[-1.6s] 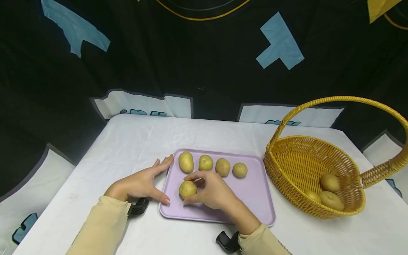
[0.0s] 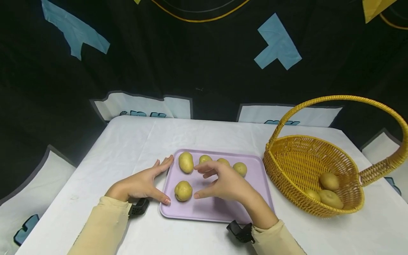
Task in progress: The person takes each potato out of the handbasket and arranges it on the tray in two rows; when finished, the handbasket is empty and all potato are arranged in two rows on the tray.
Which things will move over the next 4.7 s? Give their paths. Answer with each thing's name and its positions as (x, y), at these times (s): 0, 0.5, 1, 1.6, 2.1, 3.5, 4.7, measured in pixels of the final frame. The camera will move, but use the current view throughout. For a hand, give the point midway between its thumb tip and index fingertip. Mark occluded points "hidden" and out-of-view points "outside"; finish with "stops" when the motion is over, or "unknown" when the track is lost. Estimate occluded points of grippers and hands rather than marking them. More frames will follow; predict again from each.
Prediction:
round yellow potato: (312, 196) (312, 196) (312, 196) (312, 196) (312, 196) (307, 191) (275, 161)
right hand: (190, 182) (204, 175) (238, 173) (293, 181) (299, 190) (301, 193) (268, 159)

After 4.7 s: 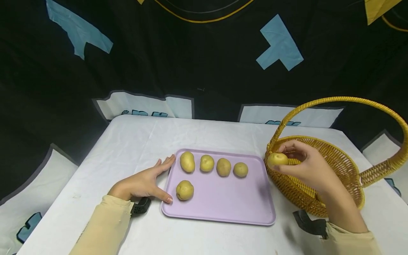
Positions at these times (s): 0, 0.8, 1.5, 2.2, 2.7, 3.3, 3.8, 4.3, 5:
round yellow potato: (277, 161) (218, 182) (207, 189) (207, 193) stops
right hand: (269, 159) (209, 183) (200, 189) (202, 188) (200, 189) (201, 189) (204, 188) (208, 187) (234, 173)

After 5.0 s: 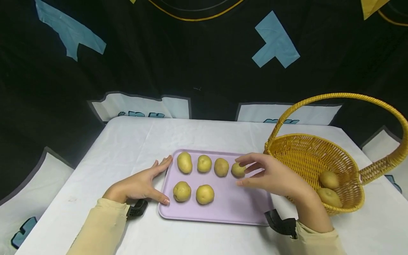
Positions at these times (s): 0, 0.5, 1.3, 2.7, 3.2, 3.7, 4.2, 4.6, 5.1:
large yellow-brown potato: (330, 198) (330, 198) (330, 198) (316, 189) (310, 173) (294, 159) (267, 165) (247, 177) (231, 192)
right hand: (231, 173) (264, 160) (299, 175) (304, 188) (296, 169) (283, 155) (255, 163) (236, 176) (220, 192)

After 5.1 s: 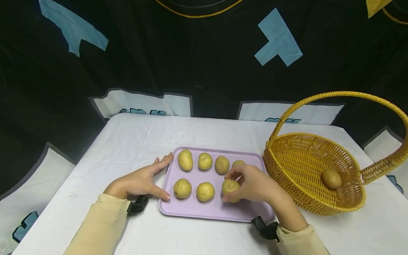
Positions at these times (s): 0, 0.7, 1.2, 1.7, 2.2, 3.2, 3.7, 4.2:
oval yellow-brown potato: (331, 178) (331, 178) (331, 178) (331, 178) (331, 178) (331, 178) (331, 178) (321, 181)
right hand: (221, 189) (218, 192) (221, 190) (235, 178) (261, 166) (302, 166) (312, 169) (310, 177)

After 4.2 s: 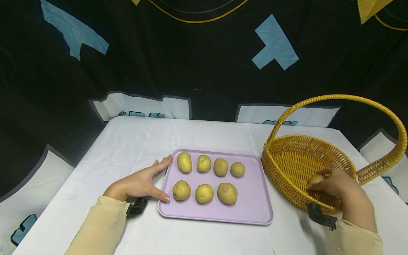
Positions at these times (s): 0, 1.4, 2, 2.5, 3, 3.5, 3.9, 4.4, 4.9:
oval yellow-brown potato: (317, 181) (284, 162) (257, 180) (252, 192) (249, 194) (248, 193) (248, 194) (249, 192) hidden
right hand: (308, 178) (273, 161) (249, 181) (244, 195) (241, 195) stops

